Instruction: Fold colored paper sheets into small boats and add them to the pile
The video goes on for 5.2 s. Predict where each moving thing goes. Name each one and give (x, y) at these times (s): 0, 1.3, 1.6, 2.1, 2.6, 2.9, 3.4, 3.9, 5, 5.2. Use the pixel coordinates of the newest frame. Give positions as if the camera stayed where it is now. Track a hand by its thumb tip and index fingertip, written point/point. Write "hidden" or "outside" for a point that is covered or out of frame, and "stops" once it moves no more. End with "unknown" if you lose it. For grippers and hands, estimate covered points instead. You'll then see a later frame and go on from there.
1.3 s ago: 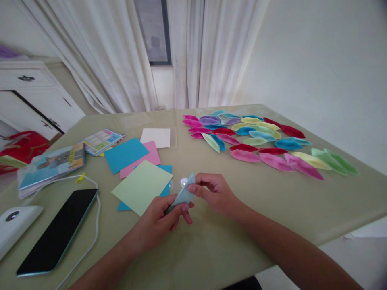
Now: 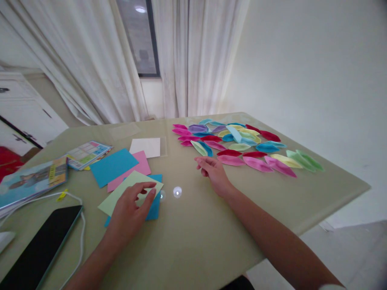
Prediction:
light blue paper boat: (234, 133) (229, 133) (218, 144) (173, 192) (168, 197) (165, 194) (175, 193) (170, 194) (167, 204) (168, 205)
left hand: (156, 189)/(155, 185) (157, 195)/(155, 184) (157, 194)/(155, 183) (162, 196)/(167, 188) (158, 190)/(159, 186) (157, 188)/(147, 190) (160, 195)/(163, 195) (161, 197)/(160, 202) (155, 210)/(157, 214) (156, 211)/(158, 213)
right hand: (198, 159)/(196, 161) (228, 134)/(228, 129) (235, 125)/(231, 126) (181, 187)/(169, 185) (173, 199)/(172, 175) (175, 196)/(174, 188) (184, 186)/(180, 188) (184, 190)/(184, 187) (188, 195)/(189, 195) (186, 198)/(189, 196)

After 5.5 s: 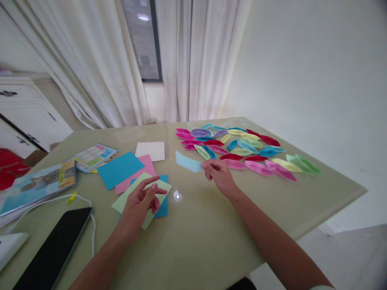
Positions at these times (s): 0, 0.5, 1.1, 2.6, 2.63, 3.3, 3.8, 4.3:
blue paper sheet: (120, 169) (120, 169) (120, 169) (130, 172) (130, 172) (196, 162) (182, 203) (171, 182)
light green paper sheet: (141, 198) (141, 198) (153, 198) (160, 193) (160, 192) (155, 185) (151, 176) (151, 176)
blue paper sheet: (162, 205) (162, 205) (170, 207) (175, 197) (175, 197) (171, 167) stops
left hand: (160, 185)/(160, 179) (160, 189)/(157, 182) (151, 188)/(148, 179) (131, 181)/(129, 183) (130, 181)/(128, 182) (163, 201)/(164, 184) (167, 204)/(166, 185) (166, 196)/(163, 197)
right hand: (202, 164)/(202, 169) (213, 142)/(213, 139) (176, 210)/(170, 191) (172, 215)/(167, 193) (171, 214)/(167, 192) (206, 161)/(203, 160) (193, 186)/(186, 174) (192, 188)/(182, 182)

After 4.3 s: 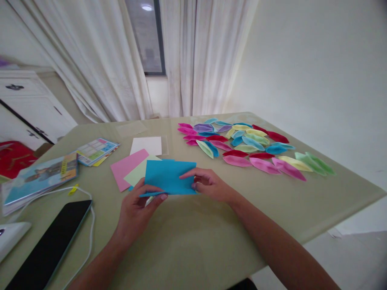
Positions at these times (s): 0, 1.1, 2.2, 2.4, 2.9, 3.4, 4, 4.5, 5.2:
blue paper sheet: (171, 178) (177, 187) (176, 188) (176, 188) (176, 188) (175, 188) (175, 185) (190, 190) (177, 183)
left hand: (165, 192)/(161, 193) (162, 190)/(158, 198) (156, 189)/(151, 204) (154, 188)/(148, 208) (155, 190)/(150, 208) (155, 189)/(150, 207) (153, 184)/(153, 196) (165, 199)/(168, 198) (156, 188)/(152, 209)
right hand: (192, 185)/(182, 178) (191, 172)/(195, 176) (193, 169)/(196, 178) (193, 169)/(195, 177) (193, 169)/(194, 176) (193, 169)/(194, 176) (202, 165)/(193, 177) (164, 209)/(147, 200) (189, 178)/(179, 177)

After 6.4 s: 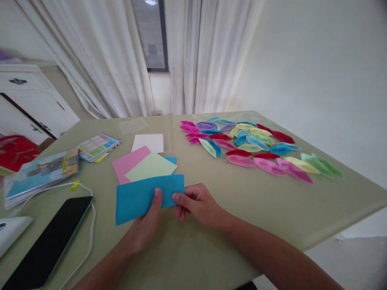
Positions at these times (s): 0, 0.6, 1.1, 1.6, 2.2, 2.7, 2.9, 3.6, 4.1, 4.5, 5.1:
blue paper sheet: (149, 198) (168, 176) (172, 174) (175, 172) (177, 172) (174, 170) (177, 173) (187, 194) stops
right hand: (174, 193)/(176, 210) (184, 177)/(189, 193) (189, 175)/(192, 192) (190, 175)/(194, 188) (191, 173)/(196, 181) (192, 178)/(195, 155) (195, 176)/(195, 153) (206, 199)/(200, 195) (200, 200)/(201, 203) (201, 201)/(203, 201) (200, 199)/(202, 200)

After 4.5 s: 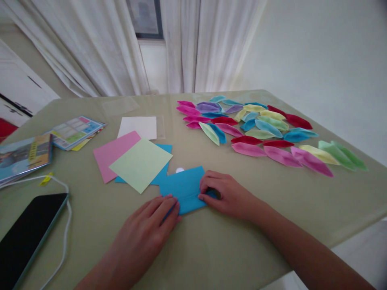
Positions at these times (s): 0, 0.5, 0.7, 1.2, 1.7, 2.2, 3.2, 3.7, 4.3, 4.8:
blue paper sheet: (184, 191) (183, 191) (183, 190) (183, 191) (183, 191) (184, 190) (184, 190) (181, 199) (195, 200) (194, 206)
left hand: (174, 218)/(181, 209) (167, 237)/(188, 212) (169, 236)/(184, 212) (165, 238)/(181, 214) (170, 237)/(187, 212) (181, 230)/(189, 210) (181, 229)/(187, 207) (168, 201)/(168, 196) (176, 224)/(189, 205) (191, 229)/(193, 214)
right hand: (200, 198)/(203, 198) (199, 195)/(202, 197) (199, 195)/(202, 197) (199, 195)/(202, 196) (206, 193)/(208, 192) (209, 189)/(209, 190) (207, 238)/(204, 204) (206, 221)/(202, 200) (204, 189)/(189, 185) (209, 228)/(198, 211)

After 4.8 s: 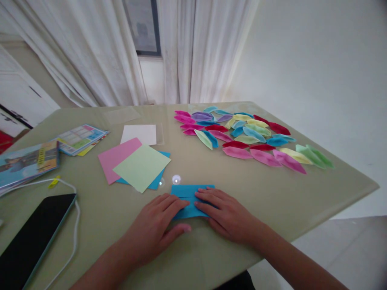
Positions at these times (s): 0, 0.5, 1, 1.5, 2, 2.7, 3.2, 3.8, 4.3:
left hand: (188, 220)/(190, 208) (182, 212)/(187, 208) (169, 230)/(188, 211) (172, 229)/(188, 210) (183, 219)/(190, 209) (184, 222)/(192, 206) stops
right hand: (204, 219)/(194, 206) (206, 205)/(207, 205) (204, 201)/(204, 200) (205, 200)/(205, 201) (205, 201)/(204, 201) (213, 202)/(214, 200) (213, 194)/(210, 193) (212, 204)/(209, 199) (212, 207)/(210, 204)

